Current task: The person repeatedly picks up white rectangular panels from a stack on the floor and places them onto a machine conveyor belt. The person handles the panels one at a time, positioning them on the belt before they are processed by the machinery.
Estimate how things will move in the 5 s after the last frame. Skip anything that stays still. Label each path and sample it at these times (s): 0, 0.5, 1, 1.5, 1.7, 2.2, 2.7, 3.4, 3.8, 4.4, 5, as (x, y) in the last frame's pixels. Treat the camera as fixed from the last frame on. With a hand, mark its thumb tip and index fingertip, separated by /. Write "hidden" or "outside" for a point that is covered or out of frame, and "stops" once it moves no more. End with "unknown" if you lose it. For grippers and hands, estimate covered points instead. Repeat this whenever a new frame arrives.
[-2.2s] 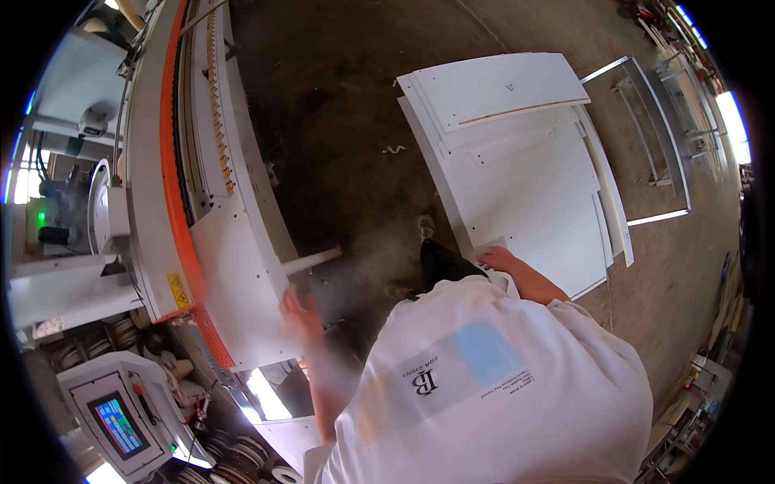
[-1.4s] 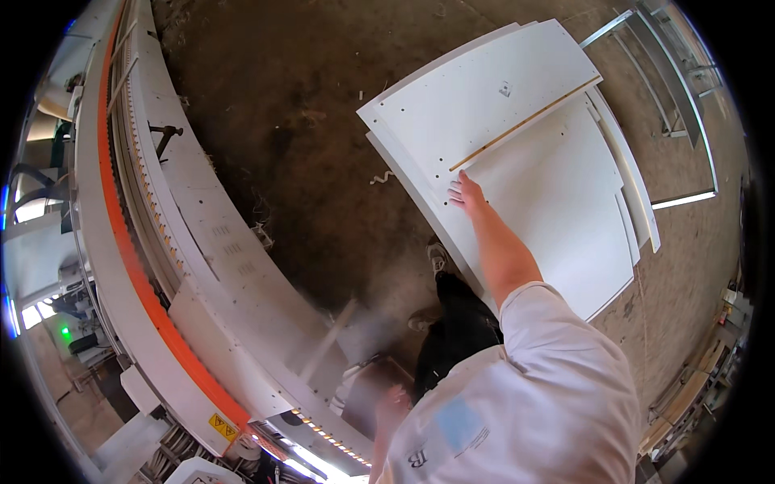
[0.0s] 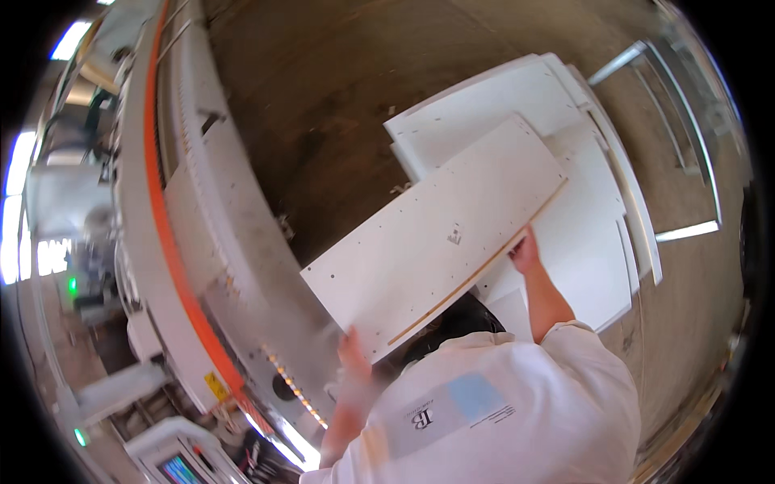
long white grooved panel: (436, 236) (374, 338) (354, 385) (334, 407) (332, 406) (326, 366) (324, 320) (192, 190) stops
short plain white panel: (490, 106) (490, 106) (490, 106) (490, 106) (490, 106) (490, 106) (490, 106) (490, 106) (495, 120) (454, 195) (391, 327)
left hand: (354, 326)/(360, 326) (315, 392)/(329, 398) (307, 419)/(303, 419) (328, 421)/(312, 421) (325, 419)/(310, 419) (306, 400)/(292, 400) (310, 384)/(309, 379) (399, 386)/(399, 382) (406, 384)/(406, 380) (416, 297)/(415, 287) (360, 398)/(360, 382)
right hand: (525, 225)/(510, 228) (513, 247)/(500, 247) (541, 272)/(533, 269) (510, 356)/(504, 348) (498, 362)/(496, 354) (493, 323)/(493, 320) (468, 287)/(462, 292) (483, 179)/(479, 186) (484, 167)/(481, 174) (452, 267)/(442, 270) (502, 247)/(519, 239)

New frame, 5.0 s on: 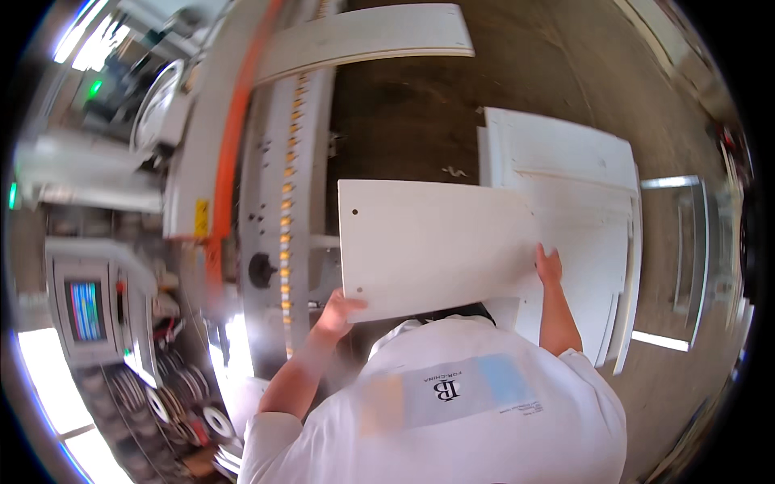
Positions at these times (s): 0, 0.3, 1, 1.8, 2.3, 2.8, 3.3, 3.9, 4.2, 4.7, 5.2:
short plain white panel: (438, 246) (376, 280) (293, 305) (308, 241) (321, 33) stops
long white grooved panel: (567, 151) (567, 151) (567, 151) (567, 151) (567, 151) (567, 160) (554, 175) (493, 215) (455, 235) (403, 263) (357, 281)
left hand: (364, 304)/(372, 289) (297, 343)/(317, 326) (324, 336)/(332, 333) (310, 280)/(322, 278) (394, 311)/(397, 311) (398, 319)/(400, 322) (419, 271)/(419, 273) (400, 238)/(406, 242) (354, 256)/(363, 266) (271, 305)/(282, 313) (288, 326)/(271, 318)
right hand: (538, 245)/(549, 250) (513, 243)/(503, 252) (396, 322)/(403, 321) (388, 269)/(394, 269) (490, 232)/(482, 240) (526, 184)/(516, 188) (510, 212)/(499, 221) (523, 247)/(507, 247) (528, 250)/(516, 255) (567, 270)/(553, 268) (499, 313)/(496, 313)

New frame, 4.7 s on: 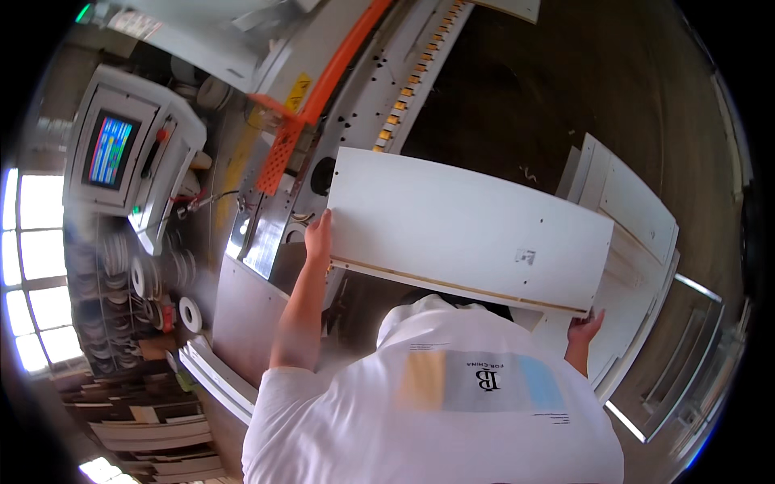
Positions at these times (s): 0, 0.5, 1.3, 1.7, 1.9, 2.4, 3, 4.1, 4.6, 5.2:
long white grooved panel: (470, 230) (412, 229) (419, 195) (436, 167) (452, 154) (528, 12) stops
short white grooved panel: (636, 206) (636, 206) (636, 206) (636, 206) (636, 206) (636, 206) (634, 215) (594, 222) (527, 236) (443, 237)
left hand: (327, 212)/(332, 225) (335, 240)/(321, 225) (354, 201)/(340, 186) (361, 167)/(350, 152) (393, 181)/(392, 172) (456, 293)/(455, 288) (462, 286)/(458, 281) (496, 254)/(492, 253) (471, 264)/(476, 255) (339, 254)/(341, 255)
right hand: (601, 309)/(588, 302) (535, 317)/(528, 316) (515, 287)/(518, 296) (527, 250)/(525, 258) (547, 244)/(537, 249) (583, 225)/(589, 227) (591, 218)/(598, 219) (559, 258)/(542, 250) (529, 278)/(524, 286) (551, 268)/(538, 273)

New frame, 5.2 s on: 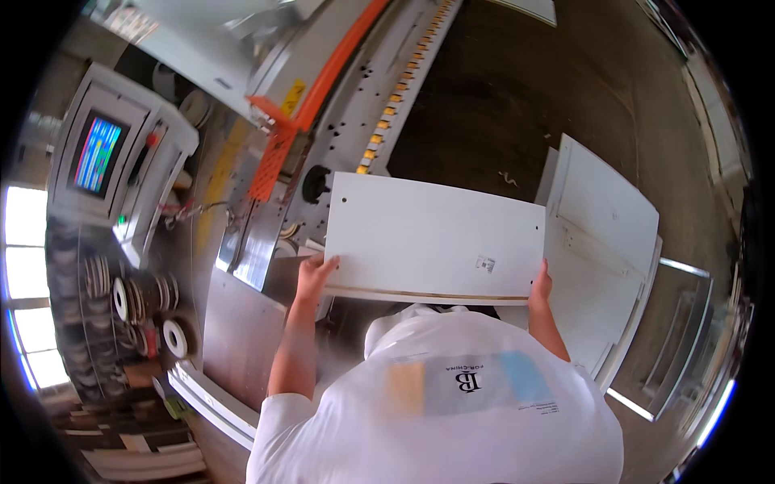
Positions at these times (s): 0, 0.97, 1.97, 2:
short white grooved panel: (436, 238) (361, 216) (394, 134) (394, 134)
left hand: (335, 260)/(336, 261) (357, 288)/(341, 266) (431, 287)/(431, 284) (434, 290)/(434, 287)
right hand: (542, 259)/(529, 266) (436, 278)/(448, 275) (521, 230)/(516, 238) (526, 232)/(521, 240)

